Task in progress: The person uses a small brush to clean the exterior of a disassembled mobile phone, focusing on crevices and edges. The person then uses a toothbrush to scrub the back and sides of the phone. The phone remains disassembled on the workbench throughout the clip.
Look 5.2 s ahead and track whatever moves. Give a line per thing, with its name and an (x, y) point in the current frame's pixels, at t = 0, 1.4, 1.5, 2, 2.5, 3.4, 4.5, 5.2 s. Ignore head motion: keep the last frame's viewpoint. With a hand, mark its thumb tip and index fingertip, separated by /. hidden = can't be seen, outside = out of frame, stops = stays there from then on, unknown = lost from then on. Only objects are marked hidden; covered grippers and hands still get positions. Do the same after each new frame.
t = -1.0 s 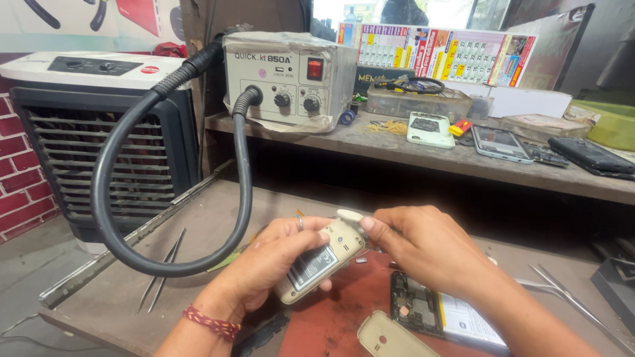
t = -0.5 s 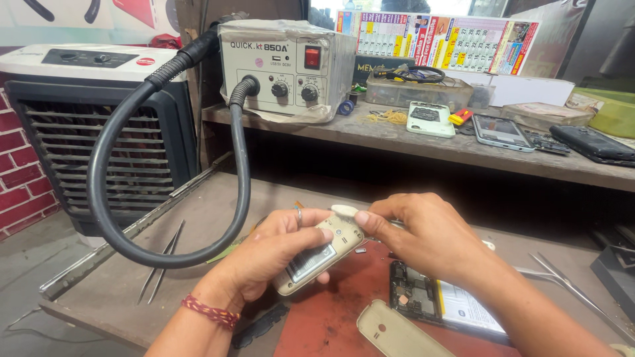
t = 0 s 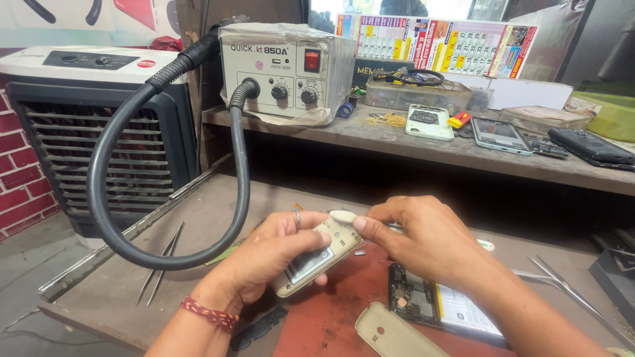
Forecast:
beige phone with exposed battery: (316, 258) (305, 239) (305, 238) (304, 241) (309, 238) (305, 244) (314, 232) (404, 217)
white toothbrush: (352, 219) (327, 236) (324, 242) (335, 224) (303, 267) (329, 234) (421, 226) (465, 242)
left hand: (325, 235)/(346, 227) (306, 215)/(327, 214) (307, 214)/(328, 213) (307, 213)/(328, 215) (310, 215)/(329, 216) (310, 216)/(325, 233) (336, 237)/(337, 204) (429, 244)/(424, 212)
right hand: (350, 222)/(364, 224) (338, 244)/(339, 243) (335, 248)/(336, 245) (347, 230)/(345, 226) (318, 271)/(324, 267) (341, 237)/(347, 235) (430, 231)/(420, 221) (478, 249)/(467, 244)

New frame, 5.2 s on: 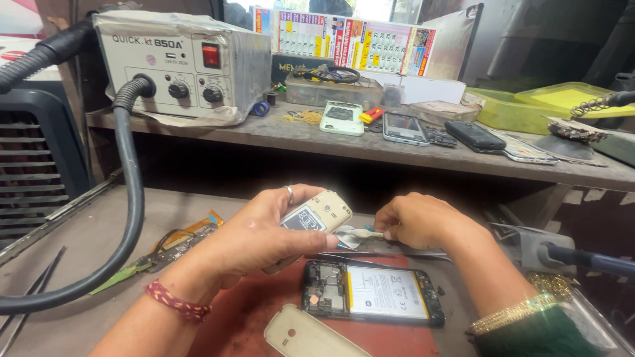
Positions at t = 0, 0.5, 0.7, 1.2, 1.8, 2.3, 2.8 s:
beige phone with exposed battery: (311, 218) (321, 236) (328, 251) (406, 298) (431, 328) (383, 271) (361, 255)
white toothbrush: (375, 234) (451, 271) stops
dark blue soldering iron: (587, 261) (587, 261) (587, 261) (587, 261) outside outside outside
left hand: (332, 243)/(332, 210) (343, 271)/(346, 221) (348, 294)/(353, 228) outside/(437, 273) outside/(462, 306) (422, 308)/(407, 259) (388, 259)/(388, 229)
right hand: (389, 238)/(381, 234) (389, 224)/(388, 220) (400, 234)/(393, 228) (524, 302)/(534, 318) (634, 300)/(633, 287) outside (595, 205)/(626, 210)

